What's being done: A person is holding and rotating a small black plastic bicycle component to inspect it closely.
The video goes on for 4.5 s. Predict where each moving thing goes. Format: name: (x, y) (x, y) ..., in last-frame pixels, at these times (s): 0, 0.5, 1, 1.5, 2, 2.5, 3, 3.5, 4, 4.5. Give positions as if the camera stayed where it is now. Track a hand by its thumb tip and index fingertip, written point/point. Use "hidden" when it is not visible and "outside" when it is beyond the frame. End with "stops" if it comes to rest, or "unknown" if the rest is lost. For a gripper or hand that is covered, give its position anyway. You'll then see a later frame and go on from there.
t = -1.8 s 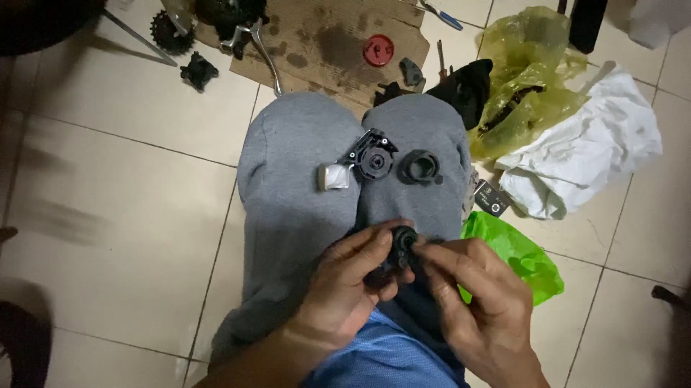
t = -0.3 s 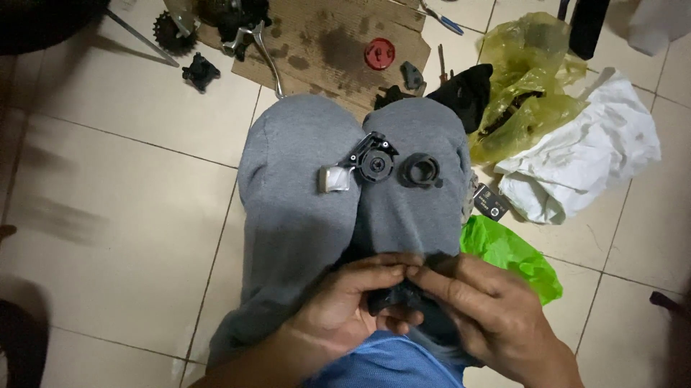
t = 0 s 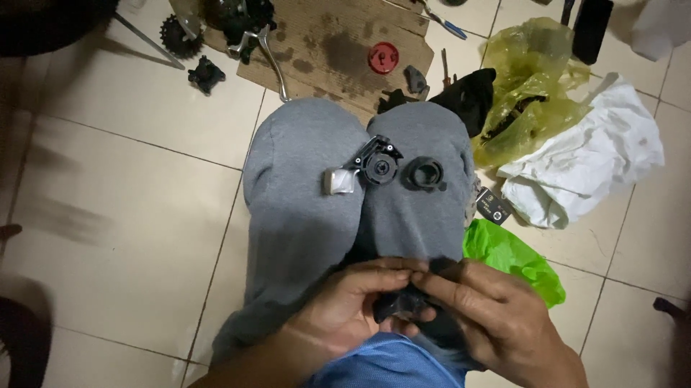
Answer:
black plastic shifter lever: (401, 303) (401, 289) (408, 276) (402, 272) (394, 273) (390, 273) (390, 272) (393, 273) (390, 272) (401, 268)
left hand: (407, 276)/(427, 267) (404, 273)/(422, 258) (389, 250)/(405, 243) (386, 249)/(399, 240) stops
right hand: (448, 300)/(416, 276) (433, 299)/(419, 267) (438, 291)/(426, 258) (440, 280)/(432, 254) (420, 256)/(417, 254) (397, 254)/(394, 247) (407, 253)/(398, 238) (406, 266)/(411, 247) (398, 265)/(405, 238) (415, 299)/(422, 260)

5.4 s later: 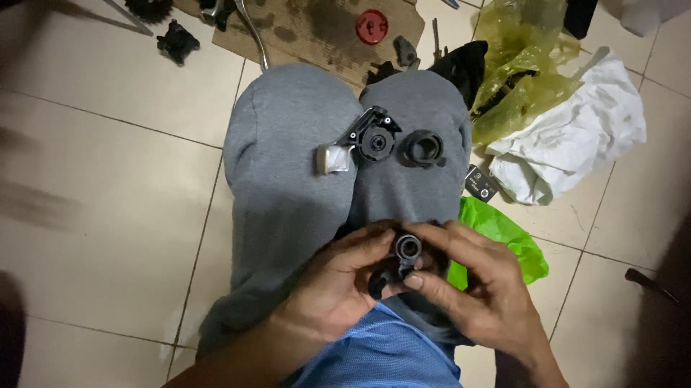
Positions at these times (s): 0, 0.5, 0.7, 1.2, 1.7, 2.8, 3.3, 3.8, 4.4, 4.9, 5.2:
black plastic shifter lever: (397, 262) (397, 255) (401, 254) (412, 247) (419, 247) (403, 248) (389, 240) (383, 217) (382, 216) (381, 215) (390, 209)
black plastic ring collar: (422, 148) (422, 148) (422, 148) (422, 148) (422, 148) (422, 148) (422, 148) (432, 155) (403, 212) (402, 208) (439, 197)
left hand: (391, 237)/(411, 234) (390, 233)/(409, 230) (391, 243)/(410, 236) (399, 254)/(410, 236) (410, 255)/(412, 237) (415, 256)/(414, 224) (392, 245)/(395, 235) (383, 227)/(395, 198) (392, 235)/(395, 189) stops
right hand: (410, 279)/(407, 228) (414, 269)/(405, 222) (416, 267)/(407, 219) (422, 265)/(415, 228) (430, 256)/(428, 246) (424, 259)/(430, 218) (458, 200)/(475, 169) (444, 169)/(449, 172) (425, 222)/(424, 225) (424, 217)/(423, 223) (461, 207)/(453, 214)

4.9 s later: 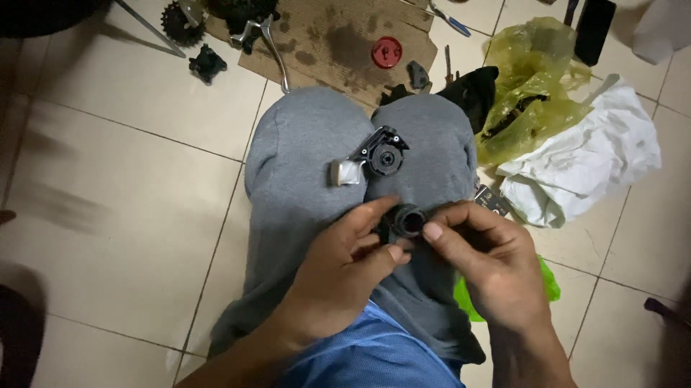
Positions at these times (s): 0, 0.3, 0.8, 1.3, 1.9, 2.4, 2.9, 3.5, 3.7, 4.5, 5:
black plastic shifter lever: (389, 226) (398, 220) (397, 223) (399, 224) (403, 223) (404, 221) (408, 218) (405, 219) (404, 218) (396, 222) (399, 224)
black plastic ring collar: (409, 221) (444, 212) (454, 216) (462, 221) (449, 228) (439, 225) (440, 223) (452, 222) (448, 226) (416, 221) (425, 223)
left hand: (399, 249)/(399, 199) (399, 247)/(401, 199) (403, 250)/(404, 202) (404, 249)/(410, 208) (408, 244)/(411, 203) (410, 237)/(412, 200) (412, 237)/(412, 198) (412, 238)/(411, 197) (412, 237)/(413, 196) (405, 240)/(406, 201) (406, 247)/(406, 202)
right hand: (429, 230)/(429, 235) (465, 222)/(458, 228) (471, 226)/(462, 226) (480, 238)/(484, 245) (453, 255)/(451, 240) (442, 252)/(479, 206) (448, 248)/(479, 198) (469, 237)/(470, 212) (466, 232)/(461, 212) (440, 224)/(440, 218) (445, 233)/(442, 209)

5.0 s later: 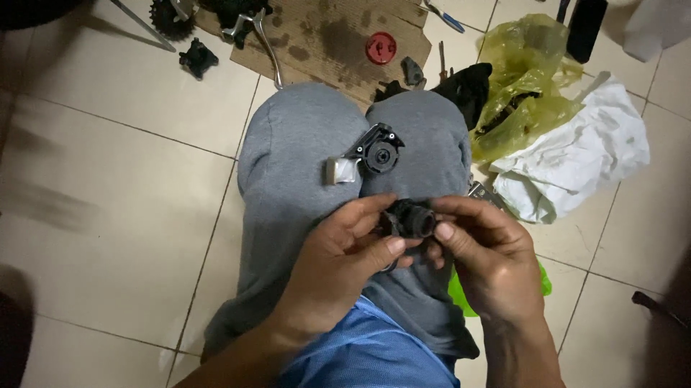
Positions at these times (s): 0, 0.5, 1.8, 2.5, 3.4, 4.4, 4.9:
black plastic shifter lever: (393, 222) (396, 222) (389, 229) (385, 241) (399, 248) (411, 254) (410, 258)
black plastic ring collar: (419, 221) (428, 210) (407, 222) (405, 223) (426, 231) (434, 234) (436, 237)
left hand: (401, 245)/(400, 200) (402, 246)/(401, 202) (399, 248)/(401, 207) (394, 218)/(410, 215) (411, 224)/(428, 216) (409, 238)/(416, 227) (411, 245)/(420, 228)
right hand: (439, 231)/(436, 206) (448, 224)/(445, 196) (414, 244)/(419, 242) (405, 260)/(423, 206) (429, 262)/(424, 209) (439, 267)/(439, 211) (437, 268)/(445, 217)

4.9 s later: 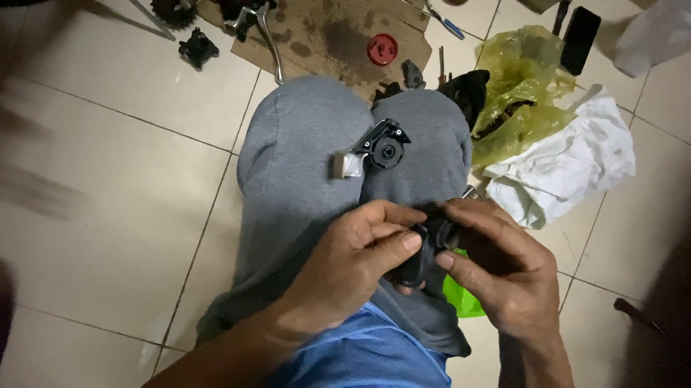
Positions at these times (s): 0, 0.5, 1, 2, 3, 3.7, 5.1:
black plastic shifter lever: (415, 252) (409, 246) (416, 245) (416, 247) (423, 229) (416, 238) (410, 237)
black plastic ring collar: (441, 233) (437, 225) (449, 227) (444, 224) (439, 225) (439, 219) (434, 222)
left hand: (417, 239)/(425, 224) (411, 231)/(419, 219) (418, 236)/(428, 218) (415, 243)/(424, 215) (416, 237)/(415, 215) (410, 231)/(413, 210) (415, 245)/(425, 212)
right hand: (441, 264)/(451, 213) (430, 250)/(441, 204) (449, 253)/(461, 209) (441, 251)/(461, 202) (426, 245)/(448, 214) (438, 248)/(458, 211) (429, 254)/(448, 220)

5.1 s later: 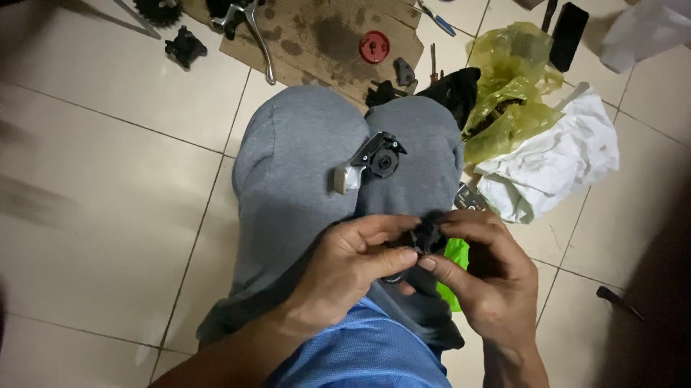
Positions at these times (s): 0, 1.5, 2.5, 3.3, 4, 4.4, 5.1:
black plastic shifter lever: (408, 248) (415, 235) (409, 232) (410, 236) (417, 239) (414, 247) (409, 245)
black plastic ring collar: (431, 234) (445, 229) (437, 230) (433, 234) (430, 233) (436, 238) (442, 242)
left hand: (413, 256)/(421, 223) (424, 256)/(430, 215) (408, 237)/(412, 230) (416, 245)/(407, 223) (423, 250)/(414, 227) (427, 256)/(418, 236) (424, 253)/(418, 233)
right hand: (426, 265)/(444, 232) (445, 253)/(479, 210) (450, 250)/(443, 213) (436, 255)/(438, 224) (439, 251)/(451, 223) (442, 262)/(455, 231) (447, 262)/(448, 232)

